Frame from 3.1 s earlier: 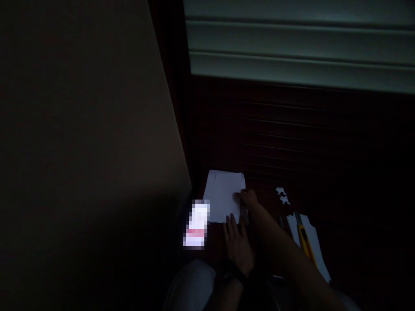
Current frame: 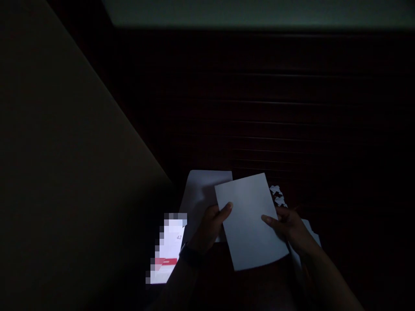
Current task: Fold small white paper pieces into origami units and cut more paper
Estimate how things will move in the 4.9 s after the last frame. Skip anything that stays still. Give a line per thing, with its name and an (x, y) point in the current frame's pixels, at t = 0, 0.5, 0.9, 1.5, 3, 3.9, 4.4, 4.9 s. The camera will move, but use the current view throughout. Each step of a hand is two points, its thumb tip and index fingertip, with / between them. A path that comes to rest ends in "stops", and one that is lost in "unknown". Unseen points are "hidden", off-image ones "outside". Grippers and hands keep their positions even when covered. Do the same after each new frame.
white paper sheet: (251, 221) (253, 226) (263, 241) (278, 260) (257, 239) stops
left hand: (230, 206)/(235, 212) (222, 199)/(223, 202) (225, 210)/(226, 213) (223, 217)/(227, 213) (252, 220)/(251, 208) (251, 220)/(251, 211) stops
right hand: (267, 218)/(261, 213) (269, 224)/(262, 221) (276, 225)/(266, 220) (283, 233)/(273, 227) (262, 210)/(266, 198) (262, 212)/(264, 203) stops

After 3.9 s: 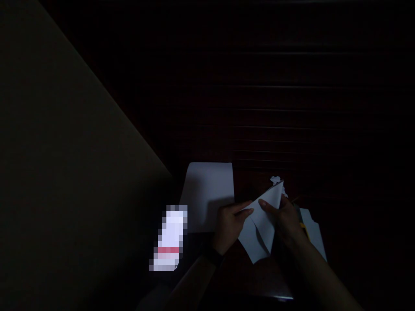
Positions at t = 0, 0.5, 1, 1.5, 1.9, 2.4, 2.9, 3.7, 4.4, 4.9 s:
white paper sheet: (261, 225) (261, 224) (261, 226) (257, 229) (252, 237) (250, 241) (251, 242) (252, 242) (253, 245) (256, 248)
right hand: (265, 202)/(267, 193) (264, 202)/(266, 193) (263, 202)/(266, 195) (274, 197)/(278, 186) (266, 202)/(270, 190) (261, 203)/(265, 191) stops

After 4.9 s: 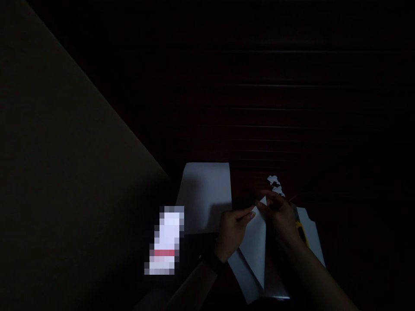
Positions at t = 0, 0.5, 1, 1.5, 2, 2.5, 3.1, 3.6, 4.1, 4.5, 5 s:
white paper sheet: (254, 249) (257, 252) (255, 246) (253, 246) (254, 247) (254, 247) (253, 247) (253, 247) (252, 248) (249, 256) (248, 261)
left hand: (255, 214)/(256, 206) (254, 213)/(256, 206) (248, 209)/(250, 201) (251, 213)/(255, 206) (252, 214)/(256, 206) (253, 214)/(257, 206) (253, 215)/(257, 208) (253, 215)/(257, 208) (252, 214)/(255, 210) (253, 216)/(254, 216) (257, 220)/(255, 223)
right hand: (259, 203)/(262, 192) (260, 201)/(267, 192) (260, 202)/(257, 213) (260, 200)/(259, 203) (263, 201)/(264, 200) (263, 200)/(265, 200) (264, 200)/(266, 202) (265, 199)/(267, 200) (266, 199)/(266, 199) (259, 203)/(259, 210) (259, 205)/(260, 210)

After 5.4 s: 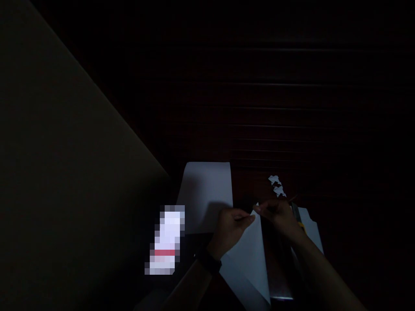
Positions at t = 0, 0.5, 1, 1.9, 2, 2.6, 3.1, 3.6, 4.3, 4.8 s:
white paper sheet: (248, 260) (247, 261) (248, 258) (252, 256) (252, 255) (255, 246) (260, 255) (245, 256) (246, 254) (225, 244)
left hand: (254, 217)/(254, 220) (256, 218)/(255, 221) (250, 213)/(251, 218) (248, 215)/(247, 222) (248, 214)/(247, 221) (244, 212)/(245, 219) (243, 208)/(243, 218) (231, 198)/(234, 202) (236, 201)/(242, 209) (217, 190)/(221, 198)
right hand: (257, 207)/(258, 212) (259, 205)/(262, 211) (254, 207)/(255, 216) (253, 212)/(257, 221) (254, 211)/(256, 221) (255, 209)/(256, 220) (253, 210)/(256, 222) (246, 223)/(249, 235) (250, 224)/(255, 236) (252, 232)/(254, 242)

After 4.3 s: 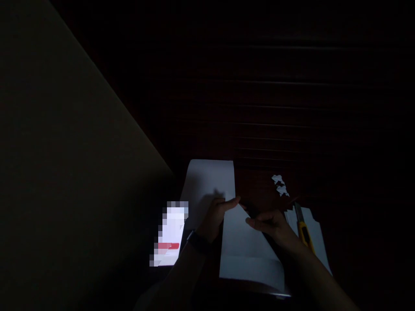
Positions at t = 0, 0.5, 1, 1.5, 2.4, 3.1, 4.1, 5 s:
white paper sheet: (247, 251) (227, 240) (238, 233) (231, 232) (242, 254) outside outside (273, 281)
left hand: (239, 199)/(244, 207) (220, 187)/(224, 195) (235, 196)/(240, 204) (224, 189)/(228, 195) (225, 214)/(227, 206) outside outside outside/(247, 276)
right hand: (252, 222)/(256, 234) (254, 230)/(256, 239) (253, 214)/(246, 213) (250, 220)/(245, 227) (250, 231)/(250, 238) outside outside unknown

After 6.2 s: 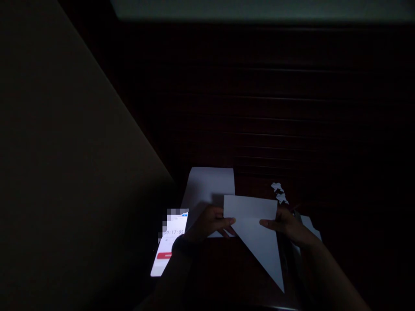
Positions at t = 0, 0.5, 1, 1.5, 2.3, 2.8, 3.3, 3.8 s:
white paper sheet: (257, 228) (261, 234) (264, 236) (238, 220) (250, 234) (250, 239) (250, 233) (250, 234)
left hand: (235, 221)/(239, 222) (236, 222)/(242, 221) (231, 217)/(238, 213) (235, 206)/(237, 205) (253, 224)/(257, 222) (254, 226)/(256, 222) (253, 222)/(254, 225) (253, 224)/(253, 230)
right hand: (265, 223)/(257, 214) (266, 223)/(260, 216) (268, 221)/(261, 217) (255, 224)/(245, 211) (259, 212)/(251, 217) (257, 211)/(248, 214) (257, 213)/(250, 216) (257, 213)/(255, 217)

